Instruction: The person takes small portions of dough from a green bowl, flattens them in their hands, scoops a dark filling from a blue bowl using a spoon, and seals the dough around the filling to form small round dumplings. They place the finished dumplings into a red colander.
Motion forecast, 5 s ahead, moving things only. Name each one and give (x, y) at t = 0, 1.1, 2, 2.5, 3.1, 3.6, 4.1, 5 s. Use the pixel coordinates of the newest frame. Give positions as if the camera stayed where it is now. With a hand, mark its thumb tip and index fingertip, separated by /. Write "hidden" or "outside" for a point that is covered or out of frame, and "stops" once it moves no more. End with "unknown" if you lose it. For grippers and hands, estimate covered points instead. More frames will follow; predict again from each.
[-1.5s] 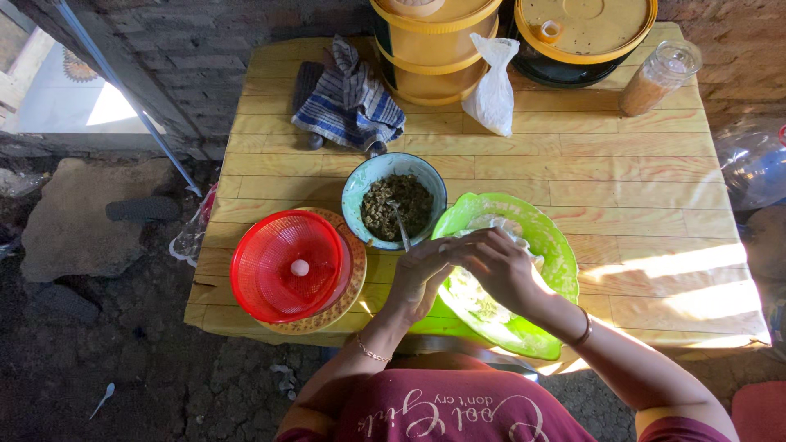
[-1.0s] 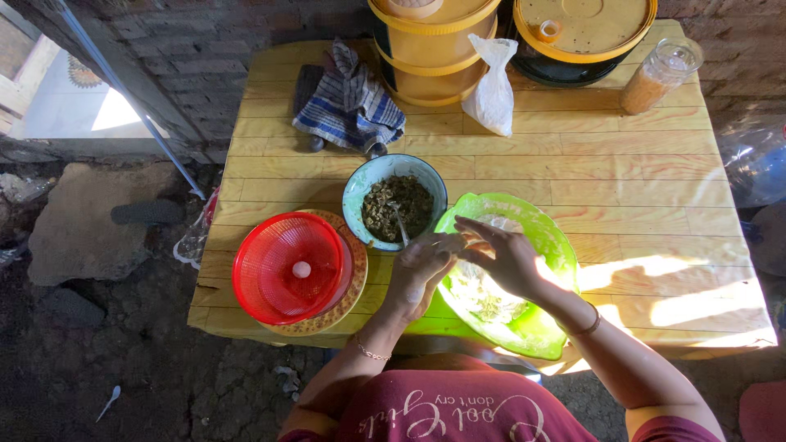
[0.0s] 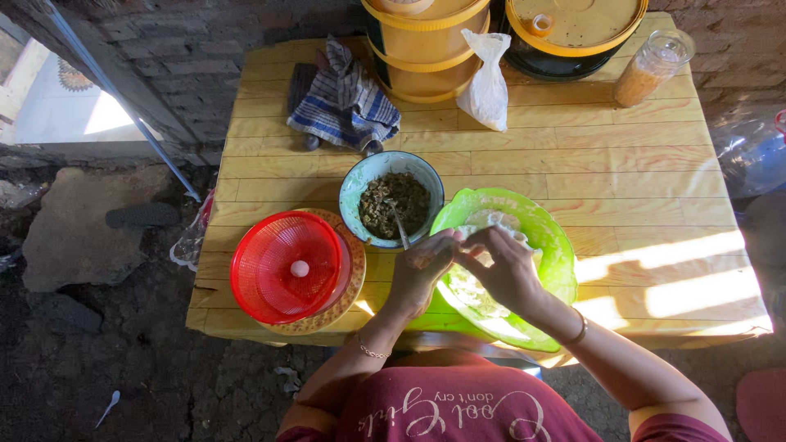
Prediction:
left hand: (449, 252)/(449, 229) (446, 250)/(452, 233) (452, 235)/(461, 228) (448, 248)/(452, 229) (439, 238)/(456, 228) (402, 216)/(446, 197) (410, 220)/(470, 208) (436, 216)/(486, 206)
right hand: (455, 257)/(460, 238) (463, 248)/(462, 240) (473, 244)/(469, 226) (465, 251)/(465, 240) (462, 256)/(458, 237) (427, 272)/(417, 234) (422, 272)/(414, 247) (440, 271)/(429, 244)

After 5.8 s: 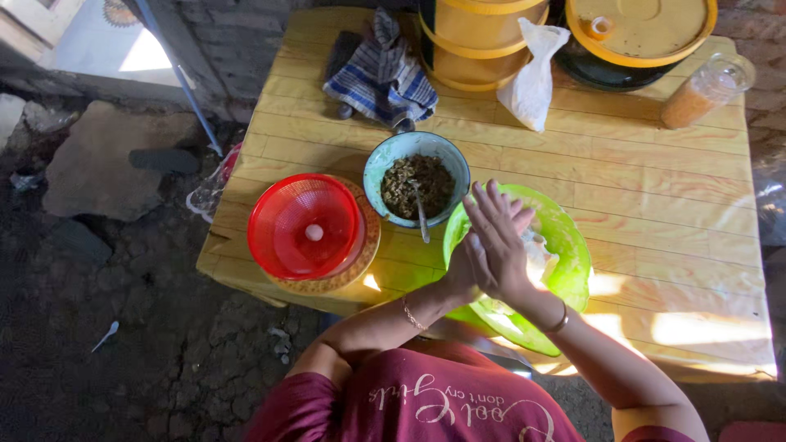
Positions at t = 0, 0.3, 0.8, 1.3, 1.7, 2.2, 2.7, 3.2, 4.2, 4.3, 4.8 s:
small white dough ball: hidden hidden hidden (472, 247) (476, 245) (481, 244) hidden hidden (304, 214) (313, 223) (320, 248)
left hand: (475, 209)/(507, 188) (458, 200)/(490, 178) (428, 197)/(481, 186) (442, 197)/(498, 187) (443, 199)/(496, 189) (449, 205)/(492, 200) (445, 209)/(475, 188) (430, 202)/(477, 196) (319, 235)/(308, 222) (302, 238)/(309, 235) (314, 221)/(317, 215)
right hand: (473, 237)/(468, 202) (467, 229)/(461, 189) (453, 239)/(445, 207) (508, 224)/(480, 166) (457, 242)/(454, 191) (502, 204)/(473, 177) (439, 235)/(431, 200) (438, 255)/(429, 220) (466, 220)/(460, 210) (465, 228)/(462, 216) (520, 224)/(518, 208)

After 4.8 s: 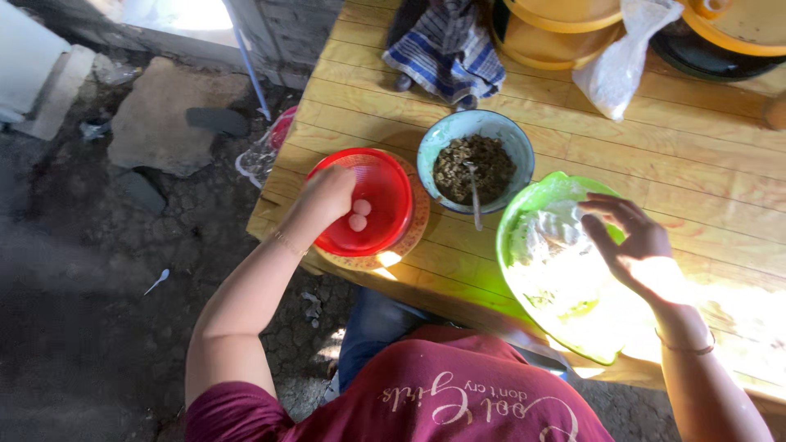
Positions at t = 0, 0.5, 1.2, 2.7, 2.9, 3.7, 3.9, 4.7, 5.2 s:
left hand: (356, 197)/(359, 191) (536, 243)/(537, 218) (518, 274)/(550, 226) stops
right hand: (583, 222)/(582, 204) (568, 257)/(587, 222) (538, 290)/(541, 270) (555, 281)/(562, 262) (541, 275)/(545, 264) (541, 295)/(558, 255) (532, 282)/(546, 259) (544, 285)/(538, 273) (576, 300)/(546, 270)

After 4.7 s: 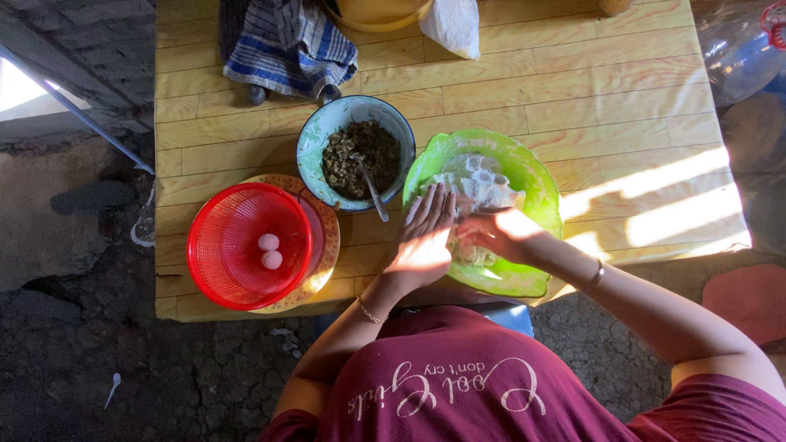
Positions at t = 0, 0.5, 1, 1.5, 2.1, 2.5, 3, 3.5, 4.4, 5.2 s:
small white dough piece: hidden hidden hidden (467, 194) (450, 192) (446, 194) (446, 196) (442, 192) (436, 194) (384, 203)
left hand: (444, 241)/(449, 191) (444, 241)/(452, 194) (429, 241)/(449, 188) (447, 222)/(448, 171) (452, 195)/(450, 177) (439, 193)/(442, 185) (451, 210)/(435, 171) (444, 204)/(426, 171) (438, 205)/(416, 166) (383, 201)/(389, 184)
right hand: (466, 248)/(458, 239) (497, 252)/(460, 236) (483, 251)/(472, 237) (483, 213)/(469, 179) (458, 195)/(451, 171) (450, 206)/(451, 193) (455, 201)/(450, 175) (455, 194)/(451, 172) (455, 198)/(454, 172) (426, 210)/(427, 166)

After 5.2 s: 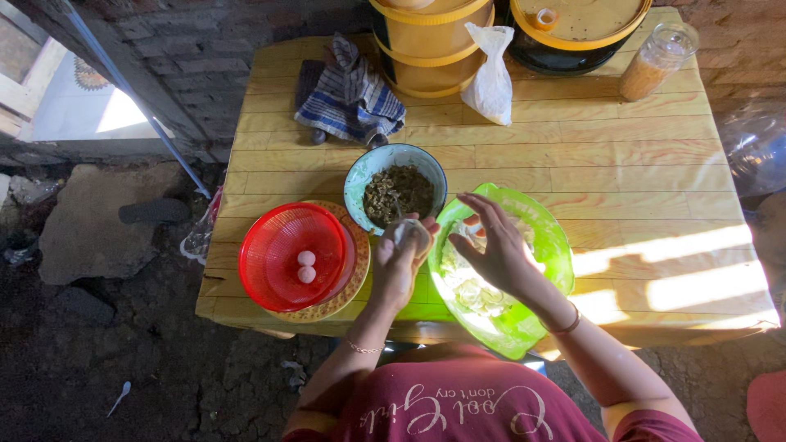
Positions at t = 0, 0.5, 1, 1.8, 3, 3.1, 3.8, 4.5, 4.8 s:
small white dough piece: (413, 236) (370, 236) (349, 233) (332, 224) (394, 208) (395, 206) (380, 213) (425, 222) (432, 229)
metal spoon: (398, 209) (394, 208) (405, 176) (401, 182) (421, 204) (420, 204) (412, 191) (412, 199) (412, 199)
left hand: (412, 233)/(418, 219) (373, 240)/(372, 220) (345, 228)/(349, 216) (324, 223)/(326, 209) (364, 206)/(394, 191) (365, 207)/(395, 192) (357, 214)/(378, 195) (410, 222)/(429, 207) (434, 250)/(436, 212)
right hand: (450, 244)/(455, 205) (414, 246)/(403, 237) (427, 164)/(427, 160) (421, 164)/(421, 168) (470, 201)/(470, 200) (466, 210)/(464, 213) (433, 229)/(417, 210) (434, 219)/(428, 205) (442, 222)/(435, 213)

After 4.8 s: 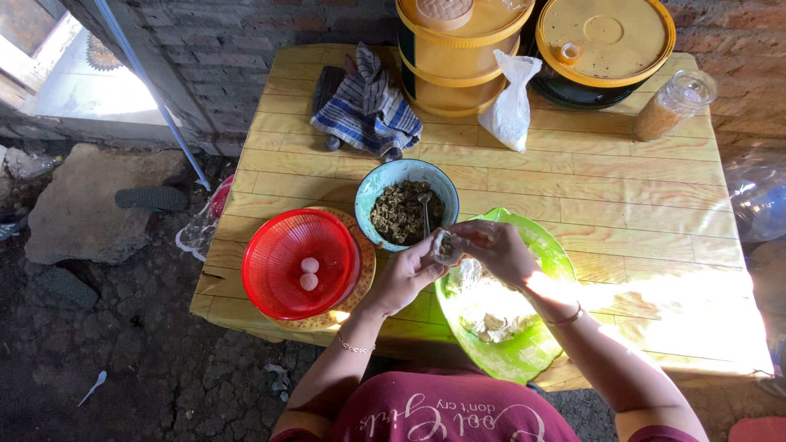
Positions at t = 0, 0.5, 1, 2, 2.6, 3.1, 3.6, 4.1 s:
small white dough piece: (446, 247) (444, 244) (443, 248) (452, 251) (448, 249) (456, 255) (458, 256) (460, 260)
left hand: (447, 267)/(451, 230) (446, 267)/(445, 230) (445, 261)/(446, 235) (446, 258)/(445, 239) (444, 256)/(443, 232) (445, 253)/(448, 229) (447, 253)/(437, 217) (446, 259)/(449, 224)
right hand: (456, 241)/(449, 231) (452, 252)/(453, 235) (450, 274)/(447, 245) (460, 265)/(454, 240) (463, 261)/(460, 245) (459, 258)/(467, 238) (467, 257)/(462, 235) (469, 276)/(457, 248)

